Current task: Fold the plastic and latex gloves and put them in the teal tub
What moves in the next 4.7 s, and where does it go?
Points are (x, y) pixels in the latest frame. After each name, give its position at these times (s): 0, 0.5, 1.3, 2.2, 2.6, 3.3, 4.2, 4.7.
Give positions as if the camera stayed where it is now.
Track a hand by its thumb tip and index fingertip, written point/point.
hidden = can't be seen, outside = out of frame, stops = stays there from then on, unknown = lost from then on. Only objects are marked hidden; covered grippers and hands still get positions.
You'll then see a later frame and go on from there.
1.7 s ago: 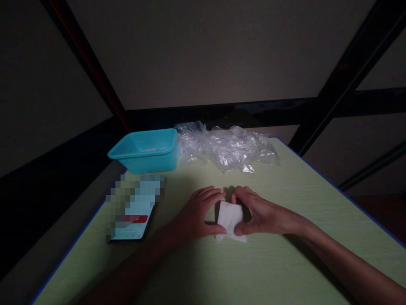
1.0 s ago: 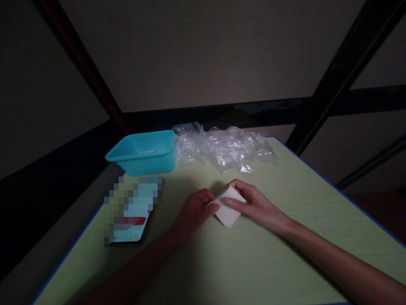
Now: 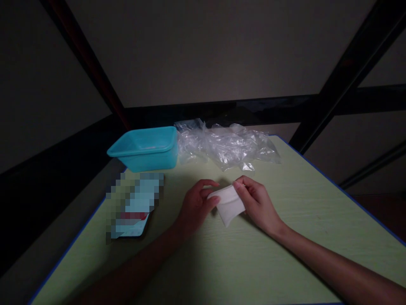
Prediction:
folded white latex glove: (228, 204) (228, 200) (221, 195) (225, 194) (216, 183) (224, 184) (226, 194) (224, 204)
left hand: (222, 197)/(218, 186) (223, 201)/(226, 186) (219, 200)/(222, 191) (222, 207)/(221, 183) (217, 194)/(210, 175) (222, 196)/(211, 173) (218, 196)/(214, 184) (220, 206)/(221, 198)
right hand: (233, 181)/(235, 194) (232, 179)/(233, 192) (228, 199)/(224, 194) (235, 200)/(227, 180) (228, 200)/(217, 171) (221, 196)/(217, 171) (221, 207)/(215, 176) (222, 218)/(212, 178)

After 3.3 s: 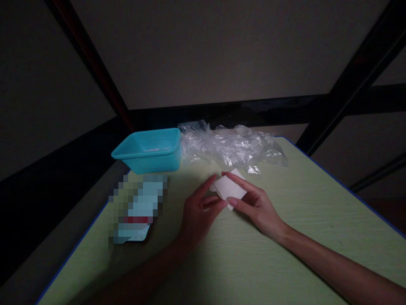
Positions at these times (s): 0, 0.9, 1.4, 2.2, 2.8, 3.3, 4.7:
folded white latex glove: (230, 188) (232, 199) (230, 209) (225, 201) (225, 201) (224, 200) (184, 153)
left hand: (228, 201)/(216, 176) (223, 201)/(220, 188) (225, 211)/(227, 202) (224, 204)/(219, 180) (219, 199)/(215, 178) (175, 167)/(168, 161) (184, 162)/(188, 166)
right hand: (228, 201)/(223, 174) (227, 213)/(220, 179) (228, 224)/(217, 182) (228, 208)/(220, 182) (228, 210)/(219, 183) (226, 209)/(219, 186) (183, 156)/(187, 144)

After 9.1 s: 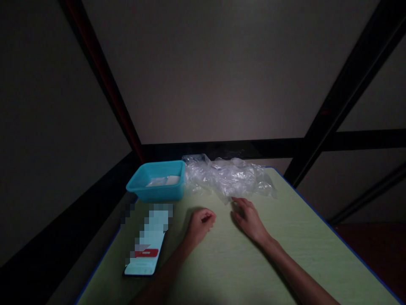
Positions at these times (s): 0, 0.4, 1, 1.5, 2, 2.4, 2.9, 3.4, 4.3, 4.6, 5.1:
clear plastic glove: (228, 188) (220, 195) (219, 216) (216, 219) (221, 222) (224, 241) (228, 241) (228, 242) (234, 242) (236, 243) (237, 235)
left hand: (216, 218)/(215, 220) (216, 213)/(212, 206) (209, 208)/(206, 205) (210, 210)/(204, 212) (216, 214)/(208, 215) (209, 209)/(208, 200) (215, 215)/(216, 202) (210, 211)/(203, 197) (220, 232)/(230, 227) (224, 239)/(229, 223) (239, 267)/(244, 259)
right hand: (235, 213)/(229, 199) (229, 218)/(222, 202) (226, 251)/(217, 252) (235, 210)/(228, 213) (228, 224)/(226, 201) (244, 259)/(220, 218) (244, 208)/(240, 191) (248, 212)/(247, 191) (231, 222)/(222, 210) (229, 226)/(225, 208) (236, 213)/(232, 201)

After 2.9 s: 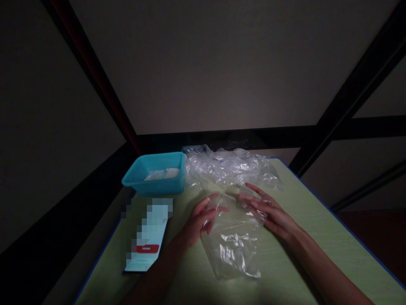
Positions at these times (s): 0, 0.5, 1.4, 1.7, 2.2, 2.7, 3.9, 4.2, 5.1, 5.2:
clear plastic glove: (232, 237) (231, 237) (238, 238) (240, 238) (241, 230) (238, 230) (234, 237) (236, 243) (241, 241) (241, 242)
left hand: (218, 211)/(218, 196) (212, 206)/(204, 190) (223, 227)/(234, 222) (227, 234)/(232, 217) (244, 265)/(249, 255) (249, 267)/(251, 273) unknown
right hand: (250, 203)/(245, 185) (253, 207)/(251, 184) (235, 216)/(225, 204) (232, 220)/(227, 202) (240, 208)/(236, 195) (245, 202)/(241, 202) (257, 210)/(248, 190) (258, 217)/(250, 191) (239, 217)/(231, 201) (237, 219)/(232, 201)

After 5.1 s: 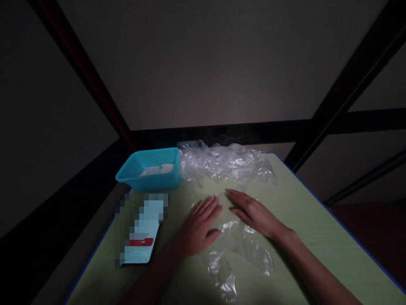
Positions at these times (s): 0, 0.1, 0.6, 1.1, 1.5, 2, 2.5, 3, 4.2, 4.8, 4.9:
clear plastic glove: (233, 233) (234, 233) (234, 232) (232, 232) (233, 231) (232, 230) (235, 226) (233, 229) (227, 231) (225, 236) (225, 235)
left hand: (216, 231)/(224, 209) (217, 233)/(224, 210) (219, 235)/(224, 211) (216, 222)/(217, 204) (216, 222)/(215, 203) (218, 223)/(214, 202) (219, 223)/(213, 204) (222, 249)/(218, 222) (200, 283)/(209, 265) (203, 279)/(207, 272) (203, 278)/(207, 275)
right hand: (232, 210)/(225, 195) (231, 213)/(226, 196) (243, 197)/(240, 184) (232, 208)/(224, 195) (226, 236)/(220, 202) (249, 252)/(232, 200) (269, 252)/(249, 201) (227, 265)/(220, 228) (256, 292)/(232, 285) (256, 284)/(236, 273) (253, 290)/(237, 282)

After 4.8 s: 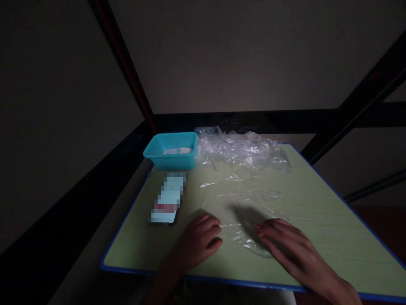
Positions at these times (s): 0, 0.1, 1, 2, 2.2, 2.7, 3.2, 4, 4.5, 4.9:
left hand: (220, 239)/(223, 235) (219, 239)/(223, 237) (220, 243)/(222, 237) (210, 227)/(215, 229) (209, 225)/(214, 219) (206, 221)/(208, 210) (206, 224)/(209, 210) (194, 230)/(209, 208) (199, 215)/(212, 204) (233, 203)/(239, 197)
right hand: (268, 244)/(252, 233) (266, 248)/(252, 241) (264, 239)/(257, 245) (251, 200)/(254, 209) (250, 199)/(253, 207) (253, 200)/(253, 201) (246, 234)/(233, 215) unknown

